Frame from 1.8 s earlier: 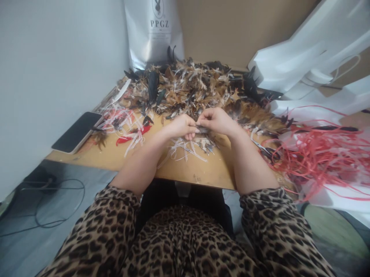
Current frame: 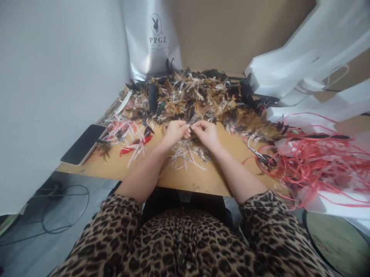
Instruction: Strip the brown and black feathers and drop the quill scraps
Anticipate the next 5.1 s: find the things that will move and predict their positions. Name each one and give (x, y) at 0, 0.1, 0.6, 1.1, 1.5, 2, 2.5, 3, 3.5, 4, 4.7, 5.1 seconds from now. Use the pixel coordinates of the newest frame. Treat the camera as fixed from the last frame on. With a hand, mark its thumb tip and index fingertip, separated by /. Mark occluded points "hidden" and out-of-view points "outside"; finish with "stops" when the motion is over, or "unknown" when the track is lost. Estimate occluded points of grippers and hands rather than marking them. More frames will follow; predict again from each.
small bunch of brown and black feathers: (191, 125) (191, 126) (203, 138) (194, 127) (191, 130) (205, 129) (196, 125) (198, 123) (201, 129) stops
left hand: (189, 126)/(190, 131) (188, 128)/(189, 133) (197, 139)/(195, 145) (193, 126)/(191, 132) (189, 133)/(190, 138) (200, 139)/(198, 142) (194, 127)/(193, 127) (194, 130)/(195, 130) (198, 133)/(198, 135) (195, 135)/(193, 137) (199, 130)/(198, 131) (200, 133)/(198, 135)
right hand: (193, 127)/(192, 129) (192, 128)/(191, 132) (198, 132)/(200, 133) (194, 125)/(195, 127) (192, 131)/(192, 135) (199, 131)/(204, 131) (197, 124)/(199, 126) (197, 123)/(200, 123) (196, 127)/(201, 129) (197, 128)/(205, 131) (195, 128)/(205, 132) (193, 130)/(201, 134)

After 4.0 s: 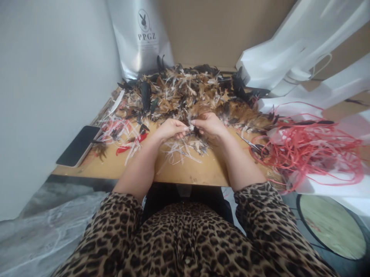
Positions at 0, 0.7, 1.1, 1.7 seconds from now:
right hand: (190, 122)/(198, 125) (189, 122)/(198, 126) (187, 124)/(195, 128) (188, 122)/(191, 120)

